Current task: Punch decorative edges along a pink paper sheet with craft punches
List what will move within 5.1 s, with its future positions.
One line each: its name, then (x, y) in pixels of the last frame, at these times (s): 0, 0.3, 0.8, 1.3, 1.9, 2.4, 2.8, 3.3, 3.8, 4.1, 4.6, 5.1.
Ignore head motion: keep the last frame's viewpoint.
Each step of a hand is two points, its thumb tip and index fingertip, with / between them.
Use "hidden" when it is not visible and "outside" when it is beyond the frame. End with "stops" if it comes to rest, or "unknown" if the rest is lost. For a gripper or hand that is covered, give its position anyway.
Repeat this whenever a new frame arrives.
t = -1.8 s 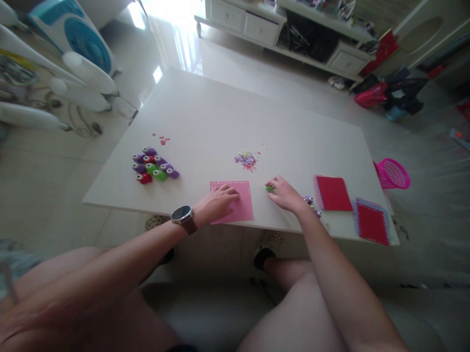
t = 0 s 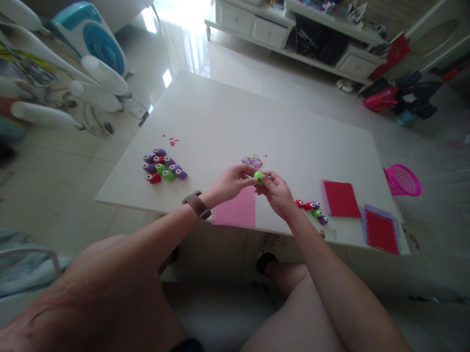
pink paper sheet: (234, 205) (234, 205) (234, 205) (234, 205) (234, 205) (234, 205) (233, 206) (227, 212) (228, 205) (228, 202) (231, 201) (228, 205)
green craft punch: (258, 178) (261, 180) (257, 184) (256, 185) (256, 183) (264, 187) (266, 192) (265, 194) (256, 195) (257, 193) (256, 191) (253, 199)
left hand: (262, 181)/(259, 176) (263, 179)/(259, 179) (261, 182)/(255, 183) (259, 183)/(254, 185) (259, 183)/(254, 181) (240, 204)/(244, 205) (239, 197)/(240, 188) (234, 200)/(235, 195) (230, 190)/(237, 188) (229, 188)/(238, 184) stops
right hand: (262, 176)/(260, 176) (264, 176)/(261, 180) (259, 179)/(258, 184) (258, 179)/(257, 186) (259, 180)/(258, 183) (263, 190)/(261, 185) (267, 197)/(261, 193) (268, 199)/(262, 196) (260, 200)/(253, 195) (257, 196)/(256, 193) (256, 194)/(257, 191) (256, 202)/(252, 199)

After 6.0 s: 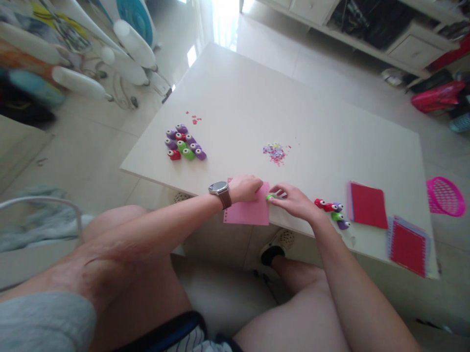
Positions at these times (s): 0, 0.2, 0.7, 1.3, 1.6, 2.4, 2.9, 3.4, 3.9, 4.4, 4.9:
pink paper sheet: (247, 201) (247, 202) (246, 202) (246, 202) (247, 202) (246, 202) (246, 202) (245, 202) (246, 201) (258, 195) (260, 195)
green craft punch: (269, 198) (270, 200) (269, 199) (269, 199) (268, 199) (275, 196) (286, 196) (288, 196) (287, 198) (279, 186) (236, 169)
left hand: (257, 197)/(255, 193) (257, 197)/(255, 193) (258, 199)/(255, 194) (271, 196)/(255, 194) (267, 193)/(256, 193) (262, 190)/(256, 192) (258, 190)/(255, 192) (257, 191)/(255, 192) (256, 192)/(256, 192) (276, 187)/(270, 181) (233, 172)/(239, 167)
right hand: (270, 200)/(269, 197) (269, 201)/(270, 201) (269, 198)/(270, 199) (267, 198)/(272, 197) (265, 197)/(276, 198) (275, 196)/(282, 195) (291, 198)/(284, 195) (288, 202)/(276, 199) (288, 194)/(284, 185) (280, 191)/(279, 186) (268, 193)/(267, 184)

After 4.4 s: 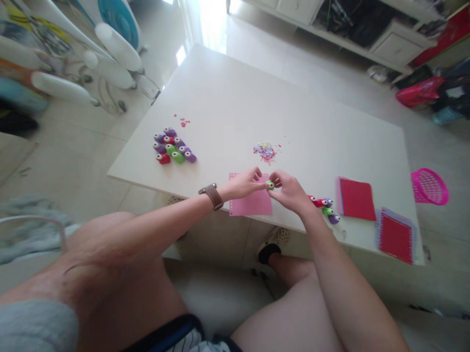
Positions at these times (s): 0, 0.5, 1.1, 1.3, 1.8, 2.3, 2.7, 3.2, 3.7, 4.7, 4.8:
pink paper sheet: (250, 195) (252, 194) (251, 194) (249, 195) (251, 195) (238, 195) (234, 197) (238, 194) (243, 191) stops
green craft punch: (269, 185) (227, 170) (201, 163) (202, 160) (198, 159) stops
red craft punch: (312, 199) (312, 199) (312, 199) (312, 199) (295, 195) (285, 193) (279, 193) (274, 190) (267, 185) stops
left hand: (267, 186)/(261, 180) (224, 173)/(230, 168) (196, 163)/(206, 161) (199, 159)/(212, 153) (244, 192)/(252, 191) (239, 188)/(247, 182) (238, 190)/(242, 178) (236, 178)/(244, 177) (241, 176)/(249, 171) stops
right hand: (272, 190)/(270, 184) (260, 192)/(258, 184) (257, 197)/(253, 193) (259, 196)/(254, 194) (303, 192)/(302, 191) (287, 196)/(279, 193) (282, 197)/(275, 194) (277, 195)/(273, 192) (273, 192)/(267, 188) stops

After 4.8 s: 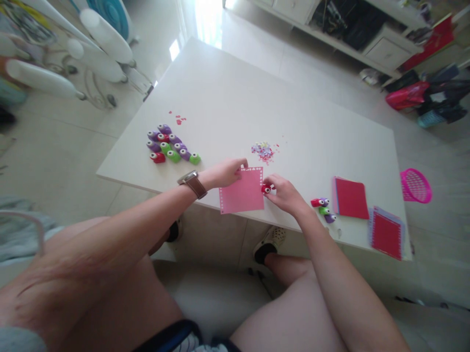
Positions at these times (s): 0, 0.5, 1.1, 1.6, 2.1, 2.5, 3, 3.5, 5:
left hand: (238, 175)/(247, 171) (246, 192)/(247, 190) (247, 196)/(246, 194) (247, 196)/(246, 193) (257, 194)/(246, 193) (265, 192)/(247, 190) (261, 190)/(247, 189) (248, 196)/(246, 191) (251, 197)/(250, 191)
right hand: (268, 192)/(264, 190) (264, 197)/(262, 197) (262, 194)/(262, 196) (261, 193)/(260, 195) (260, 193)/(263, 193) (258, 193)/(268, 193) (258, 194)/(265, 192) (268, 197)/(265, 191) (276, 191)/(270, 186)

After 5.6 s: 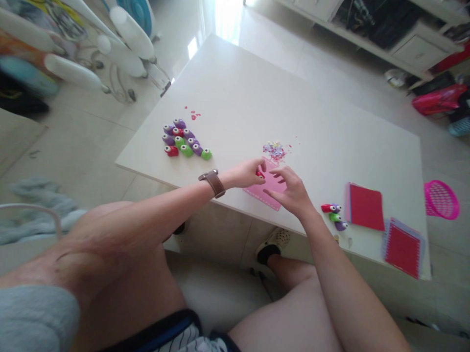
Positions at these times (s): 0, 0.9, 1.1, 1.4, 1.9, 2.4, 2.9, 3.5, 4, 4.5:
pink paper sheet: (267, 183) (269, 184) (270, 186) (271, 188) (269, 188) (240, 201) (243, 201) (247, 202) (247, 206) (248, 210)
red craft punch: (261, 174) hidden hidden hidden (194, 124) stops
purple craft punch: (336, 208) (336, 208) (336, 208) (336, 208) (336, 208) (336, 208) (334, 204) (299, 183) (289, 184) (285, 188)
left hand: (261, 182)/(264, 175) (218, 147)/(220, 149) (211, 145)/(208, 143) (221, 146)/(208, 143) (228, 148)/(224, 134) (249, 185)/(254, 173) (248, 186)/(248, 183) (251, 186)/(253, 184) (248, 190)/(251, 184) (251, 191)/(258, 188)
right hand: (266, 188)/(268, 176) (271, 195)/(269, 193) (273, 196)/(270, 194) (277, 195)/(275, 192) (294, 187)/(291, 183) (280, 184)/(277, 180) (332, 200)/(329, 198) (306, 184)/(302, 180) (289, 189)/(286, 185) (285, 191)/(283, 187)

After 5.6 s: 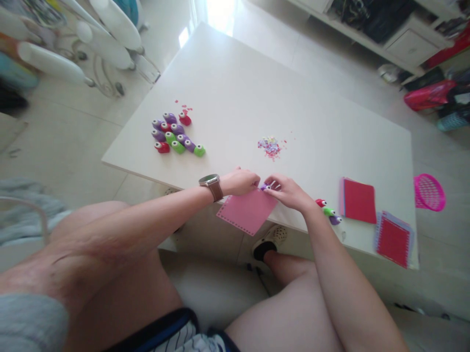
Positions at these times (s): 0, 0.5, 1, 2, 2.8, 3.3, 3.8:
pink paper sheet: (248, 206) (245, 207) (246, 207) (246, 207) (247, 205) (244, 201) (245, 196)
purple craft punch: (265, 188) (265, 188) (265, 187) (265, 188) (265, 191) (266, 195) (266, 197)
left hand: (255, 186)/(252, 191) (255, 186)/(253, 190) (254, 186)/(253, 190) (255, 185)/(253, 190) (253, 200)/(250, 198) (253, 198)/(259, 184) (251, 194)/(258, 191)
right hand: (265, 190)/(264, 188) (265, 191)/(264, 188) (265, 190)/(265, 188) (265, 191)/(264, 189) (264, 193)/(265, 191) (265, 194)/(269, 196) (266, 197)/(268, 197)

